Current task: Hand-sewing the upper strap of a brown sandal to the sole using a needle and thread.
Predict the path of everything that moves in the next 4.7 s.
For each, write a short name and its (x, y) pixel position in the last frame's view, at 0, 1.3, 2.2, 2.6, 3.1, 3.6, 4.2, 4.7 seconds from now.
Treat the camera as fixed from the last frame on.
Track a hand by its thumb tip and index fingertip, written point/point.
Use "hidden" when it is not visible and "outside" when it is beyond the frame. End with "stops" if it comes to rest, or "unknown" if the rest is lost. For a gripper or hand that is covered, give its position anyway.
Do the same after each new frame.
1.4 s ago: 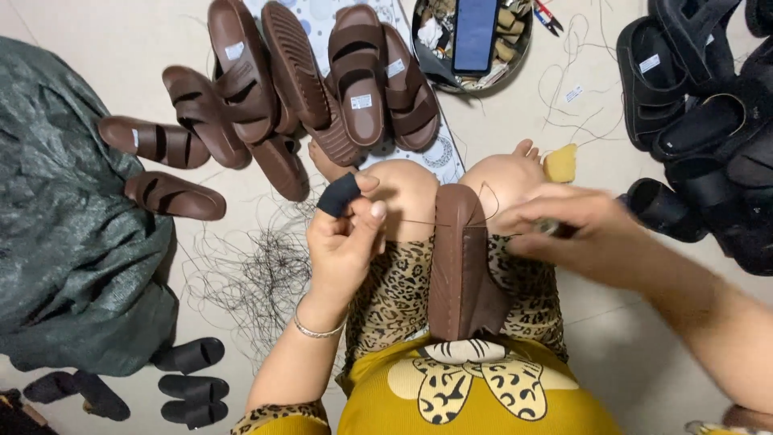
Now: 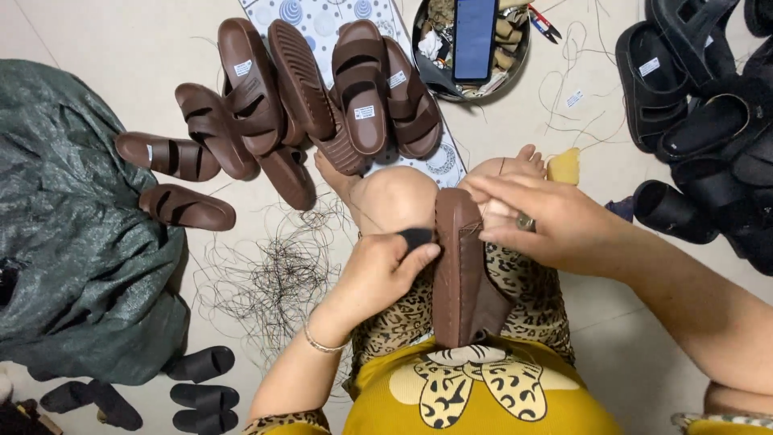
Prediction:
wooden-handled sewing awl: (523, 221) (629, 142) (491, 237) (493, 235) (617, 195) (488, 235) (486, 238) (602, 258)
dark sewing thread: (384, 230) (482, 185) (477, 174) (434, 234) (434, 240) (467, 185) (420, 228) (408, 231)
left hand: (438, 257)/(421, 263) (290, 245)/(279, 253) (458, 265)/(455, 191) (425, 252)/(413, 249) (428, 242)/(427, 208) (442, 251)/(436, 214) (436, 242)/(419, 199) (384, 228)/(378, 201)
right hand: (487, 234)/(471, 192) (593, 160)/(605, 106) (501, 249)/(479, 236) (492, 245)/(485, 224) (622, 221)/(612, 221) (524, 249)/(481, 231) (482, 244)/(480, 223) (578, 269)/(550, 235)

